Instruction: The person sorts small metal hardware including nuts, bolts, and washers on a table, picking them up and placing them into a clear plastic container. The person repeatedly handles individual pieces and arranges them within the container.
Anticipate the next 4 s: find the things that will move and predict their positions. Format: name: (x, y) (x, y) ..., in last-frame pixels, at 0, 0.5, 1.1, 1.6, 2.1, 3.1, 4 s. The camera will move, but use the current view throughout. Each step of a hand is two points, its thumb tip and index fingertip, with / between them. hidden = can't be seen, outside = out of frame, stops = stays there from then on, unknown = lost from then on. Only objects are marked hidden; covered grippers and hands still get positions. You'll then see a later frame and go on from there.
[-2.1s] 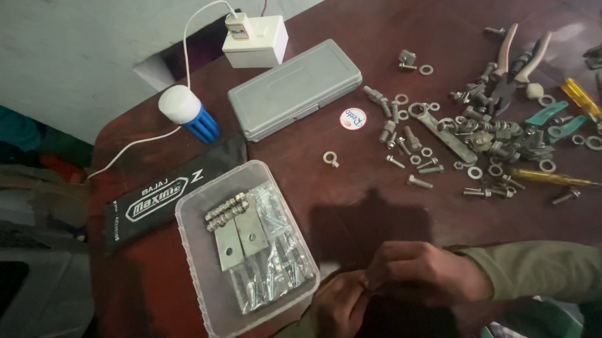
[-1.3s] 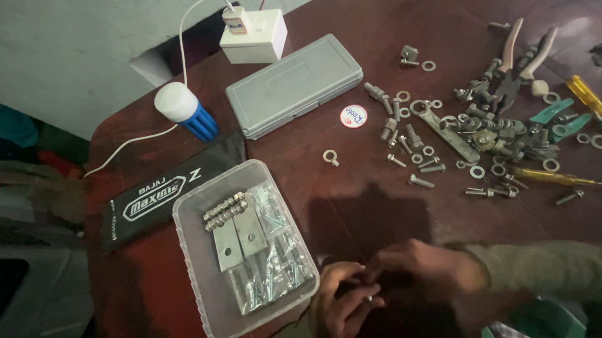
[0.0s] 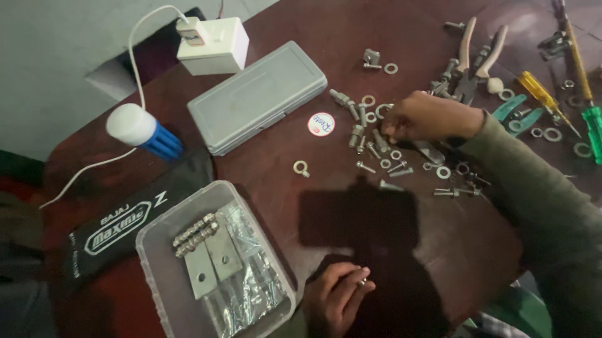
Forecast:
bolt with nuts threaded on: (362, 282) (368, 277) (368, 275) (360, 272) (352, 276) (360, 269) (334, 239)
left hand: (374, 286)/(364, 274) (377, 281)/(371, 269) (374, 274)/(377, 264) (367, 271)/(366, 264) (359, 274)/(358, 265) (363, 270)/(369, 260) (338, 244)/(337, 229)
right hand: (387, 133)/(393, 131) (457, 140)/(447, 127) (553, 147)/(555, 136) (593, 148)/(588, 138) (554, 141)/(553, 121) (548, 85)/(553, 83) (406, 215)/(401, 198)

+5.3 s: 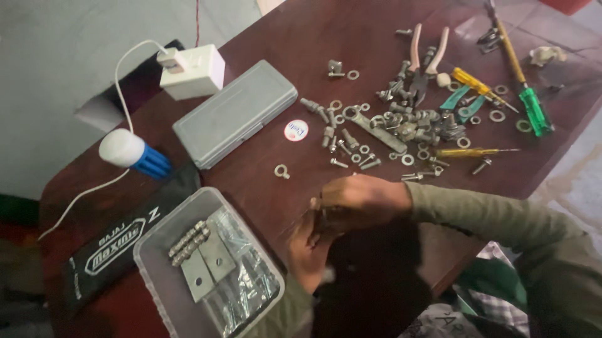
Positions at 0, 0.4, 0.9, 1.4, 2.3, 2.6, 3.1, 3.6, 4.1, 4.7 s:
bolt with nuts threaded on: hidden hidden (342, 228) (339, 225) (328, 229) (330, 228) (332, 226) (334, 224) (331, 227) (326, 230)
left hand: (337, 230)/(320, 201) (330, 225)/(322, 199) (331, 231)/(335, 223) (344, 228)/(341, 216) (334, 233)/(329, 220) (331, 238)/(329, 230) (336, 237)/(336, 226) (340, 236)/(338, 225) (337, 238)/(330, 213) (321, 230)/(325, 222)
right hand: (340, 227)/(323, 211) (339, 232)/(333, 223) (409, 100)/(404, 95) (474, 39)/(489, 33) (342, 209)/(323, 204) (339, 240)/(320, 240) (335, 238)/(322, 229) (341, 235)/(330, 223) (345, 236)/(331, 216) (360, 142)/(349, 117)

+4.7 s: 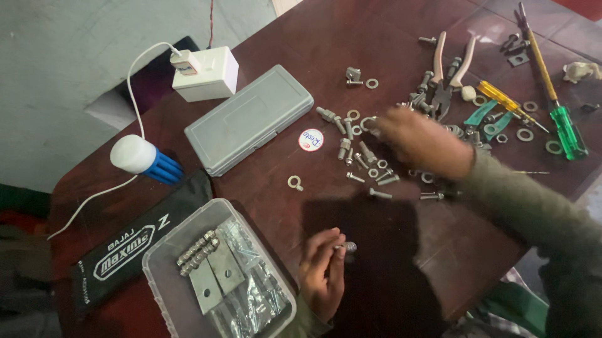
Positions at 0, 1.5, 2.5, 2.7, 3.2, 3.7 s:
bolt with nuts threaded on: (346, 247) (347, 253) (348, 252) (355, 261) (347, 255) (344, 250)
left hand: (341, 247)/(345, 238) (346, 254)/(345, 243) (350, 254)/(350, 234) (359, 267)/(357, 247) (350, 259)/(349, 234) (347, 256)/(346, 233)
right hand: (383, 156)/(373, 130) (361, 265)/(341, 249) (379, 224)/(361, 217) (406, 126)/(399, 120) (405, 131)/(399, 128) (357, 253)/(345, 247)

